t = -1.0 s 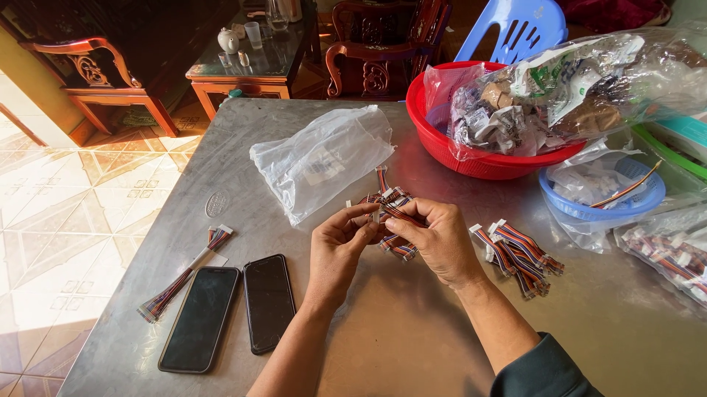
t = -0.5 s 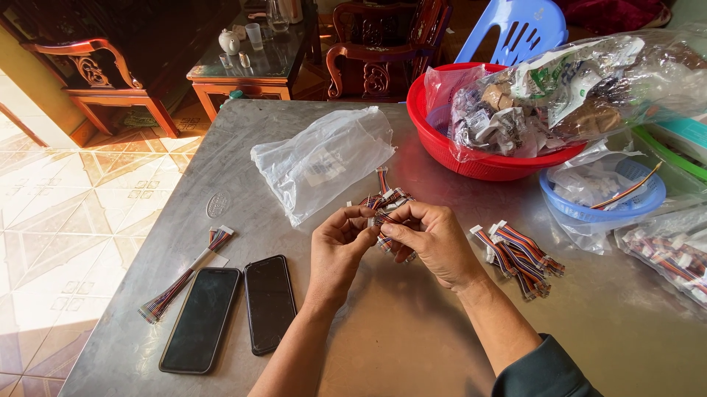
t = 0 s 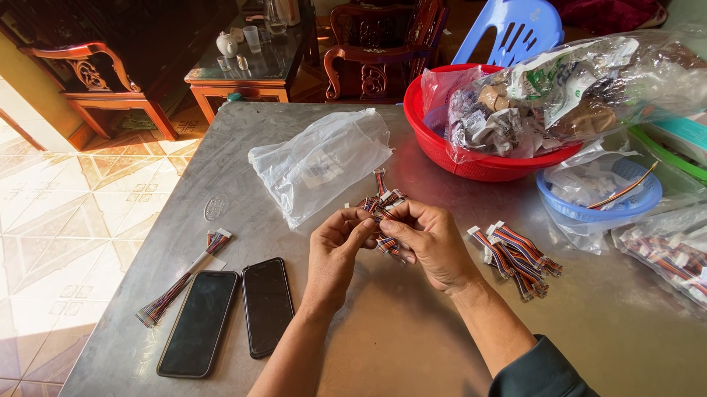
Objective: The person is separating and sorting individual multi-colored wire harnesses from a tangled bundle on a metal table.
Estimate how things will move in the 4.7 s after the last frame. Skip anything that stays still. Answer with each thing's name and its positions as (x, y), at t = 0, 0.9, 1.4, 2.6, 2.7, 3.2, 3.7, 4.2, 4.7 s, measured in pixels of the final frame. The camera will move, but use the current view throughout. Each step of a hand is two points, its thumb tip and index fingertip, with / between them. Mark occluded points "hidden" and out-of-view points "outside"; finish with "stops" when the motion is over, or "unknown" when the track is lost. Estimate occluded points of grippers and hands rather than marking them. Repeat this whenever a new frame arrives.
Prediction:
right hand: (376, 220)/(379, 221) (379, 228)/(382, 222) (383, 224)/(389, 221) (392, 229)/(398, 228) (393, 230)/(398, 229) (383, 227)/(390, 227) (378, 226)/(384, 223) stops

